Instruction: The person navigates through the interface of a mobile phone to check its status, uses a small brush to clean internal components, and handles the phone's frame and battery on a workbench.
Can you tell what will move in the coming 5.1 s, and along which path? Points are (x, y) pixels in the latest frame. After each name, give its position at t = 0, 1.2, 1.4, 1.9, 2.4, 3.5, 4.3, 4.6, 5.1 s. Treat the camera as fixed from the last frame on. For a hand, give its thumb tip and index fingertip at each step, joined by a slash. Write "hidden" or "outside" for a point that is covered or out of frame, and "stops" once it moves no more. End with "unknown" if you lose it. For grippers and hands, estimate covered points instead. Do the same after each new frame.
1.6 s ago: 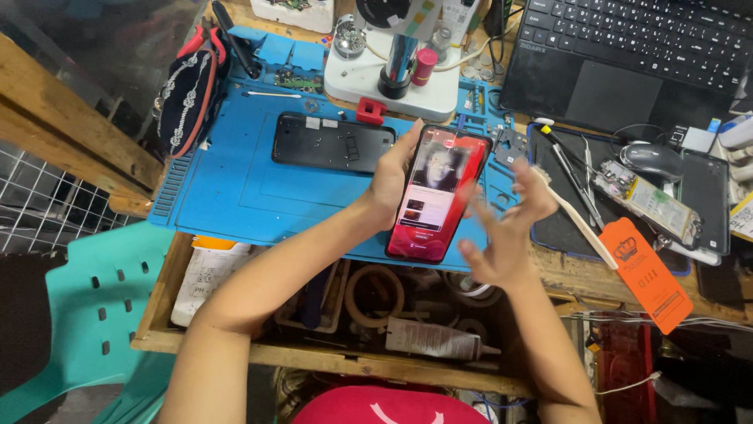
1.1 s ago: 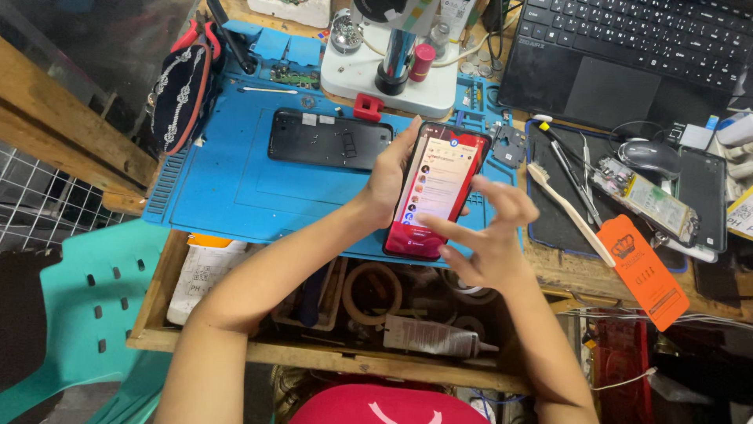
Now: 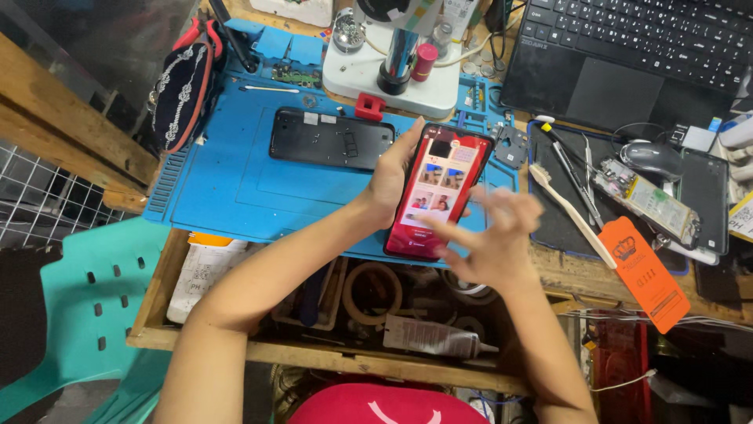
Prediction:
left hand: (414, 121)/(468, 148) (415, 125)/(465, 144) (413, 119)/(463, 135) (406, 119)/(461, 139) (404, 113)/(461, 136) (408, 113)/(460, 130) (404, 118)/(458, 137) (405, 116)/(461, 134) (406, 116)/(459, 130)
right hand: (441, 234)/(440, 208) (465, 234)/(471, 178) (438, 254)/(434, 221) (429, 242)/(429, 210) (462, 256)/(453, 231) (440, 246)/(440, 226) (444, 251)/(442, 233) (479, 190)/(478, 155) (470, 228)/(455, 181)

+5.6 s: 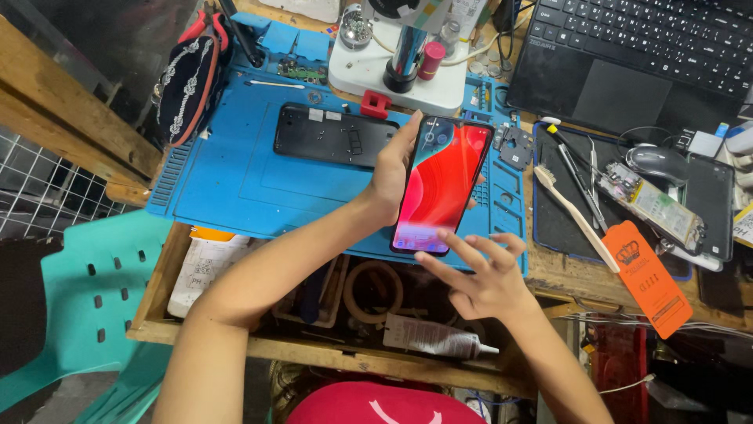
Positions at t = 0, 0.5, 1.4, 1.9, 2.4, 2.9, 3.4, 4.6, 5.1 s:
smartphone with its back cover off: (441, 186) (443, 188) (443, 188) (443, 188) (443, 189) (443, 189) (443, 192) (436, 200) (434, 201)
left hand: (415, 112)/(470, 134) (415, 114)/(473, 138) (415, 116)/(471, 132) (415, 113)/(474, 142) (416, 116)/(473, 138) (416, 116)/(474, 141) (419, 117)/(478, 140) (447, 189)/(470, 166) (445, 190)/(469, 166)
right hand: (452, 283)/(421, 257) (477, 282)/(460, 268) (444, 272)/(425, 253) (468, 256)/(455, 234) (470, 246)/(459, 223) (478, 247)/(469, 225) (501, 218)/(502, 204) (474, 208)/(481, 185) (469, 211)/(480, 188)

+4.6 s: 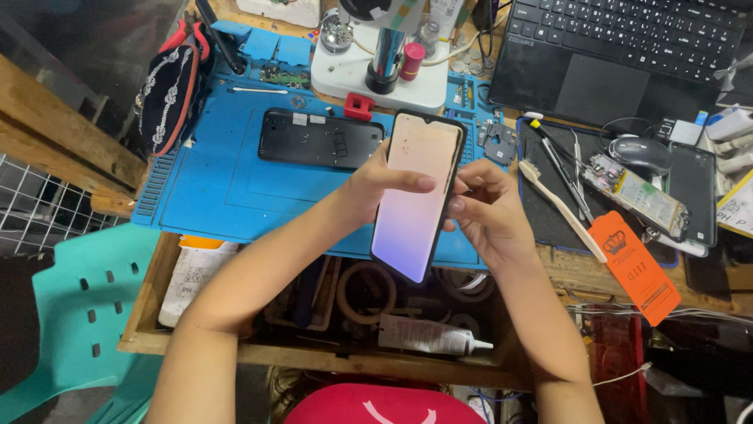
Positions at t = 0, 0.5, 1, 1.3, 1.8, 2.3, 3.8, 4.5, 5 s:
left hand: (426, 185)/(449, 162) (424, 186)/(448, 162) (428, 185)/(449, 162) (431, 184)/(451, 164) (433, 186)/(452, 165) (434, 186)/(453, 167) (434, 186)/(452, 166) (434, 186)/(453, 167) (439, 165)/(451, 156)
right hand: (456, 203)/(462, 181) (450, 206)/(461, 183) (454, 205)/(463, 180) (456, 202)/(464, 179) (458, 203)/(466, 180) (460, 205)/(465, 181) (461, 203)/(467, 181) (463, 201)/(469, 181) (473, 193)/(472, 176)

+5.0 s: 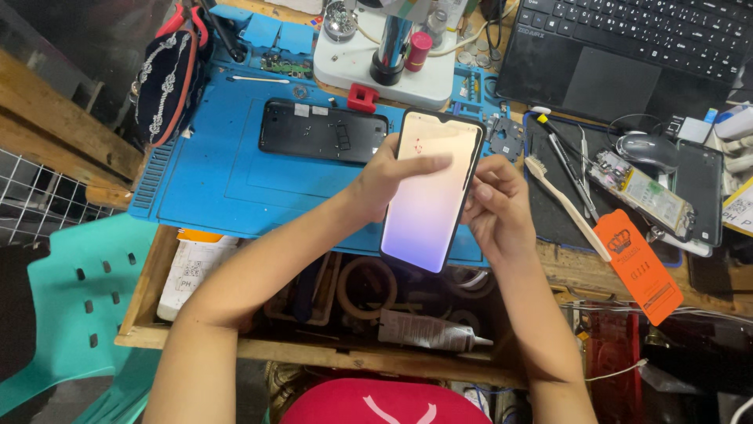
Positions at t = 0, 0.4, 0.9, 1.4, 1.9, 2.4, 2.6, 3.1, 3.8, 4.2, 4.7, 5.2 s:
left hand: (445, 160)/(457, 151) (403, 109)/(468, 138) (397, 108)/(446, 116) (405, 111)/(461, 134) (406, 113)/(463, 139) (410, 116)/(457, 144) (407, 116)/(454, 138) (390, 102)/(438, 113) (389, 105)/(423, 105) (394, 103)/(445, 106) (392, 101)/(452, 107) (392, 100)/(445, 114)
right hand: (479, 189)/(478, 172) (471, 177)/(476, 163) (431, 200)/(430, 161) (474, 188)/(481, 138) (478, 196)/(483, 144) (468, 187)/(494, 135) (454, 203)/(464, 158) (414, 248)/(446, 177) (412, 245)/(441, 171) (414, 245)/(443, 169) (412, 243)/(442, 166) (419, 247)/(467, 152)

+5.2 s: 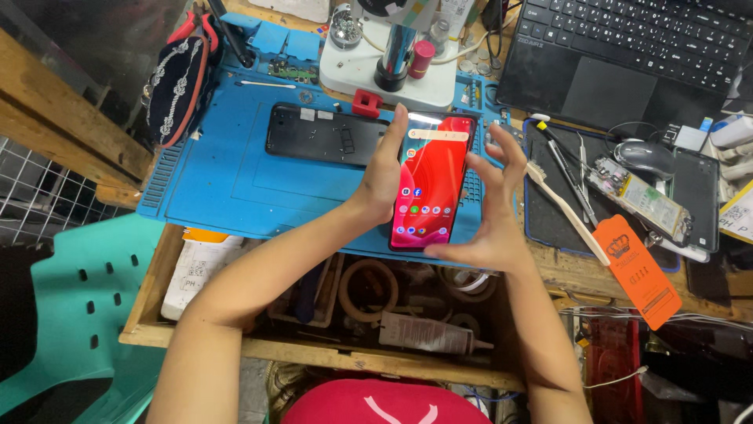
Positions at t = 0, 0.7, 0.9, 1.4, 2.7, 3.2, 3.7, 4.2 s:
smartphone with its back cover off: (432, 183) (424, 164) (412, 147) (395, 192) (397, 211) (395, 211) (403, 217) (403, 217)
left hand: (397, 104)/(448, 119) (415, 108)/(445, 122) (415, 94)/(439, 106) (432, 210)/(446, 151) (449, 253)/(425, 189) (453, 244)/(441, 182) (353, 150)/(346, 124) (357, 162)/(352, 136)
right hand: (421, 248)/(470, 155) (483, 185)/(517, 131) (488, 183)/(515, 130) (496, 176)/(514, 135) (474, 172)/(478, 146) (476, 171)/(477, 149) (474, 176)/(472, 160) (473, 177)/(471, 164)

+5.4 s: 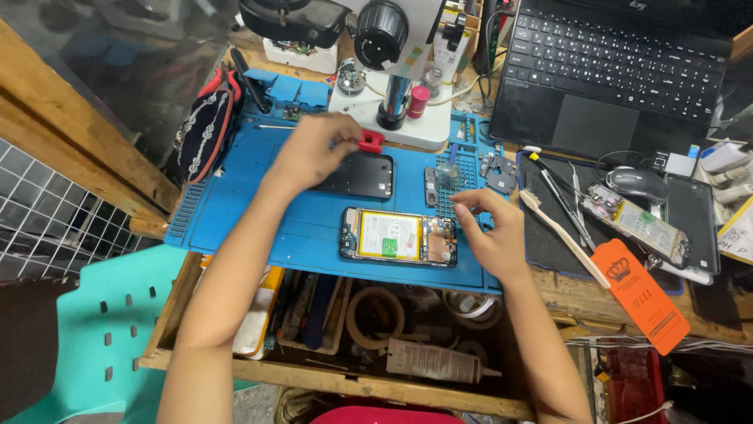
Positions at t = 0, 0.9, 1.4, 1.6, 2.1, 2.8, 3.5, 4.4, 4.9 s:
left hand: (354, 149)/(357, 137) (332, 106)/(327, 86) (362, 139)/(360, 104) (412, 255)/(434, 207) (384, 270)/(399, 240) (384, 264)/(384, 238) (374, 259)/(368, 242) (359, 269)/(375, 190) (367, 271)/(375, 180)
right hand: (457, 206)/(456, 198) (489, 190)/(496, 164) (518, 205)/(625, 169) (428, 266)/(424, 224) (421, 272)/(407, 238) (413, 267)/(405, 231) (404, 270)/(401, 235) (442, 272)/(447, 197) (447, 283)/(458, 195)

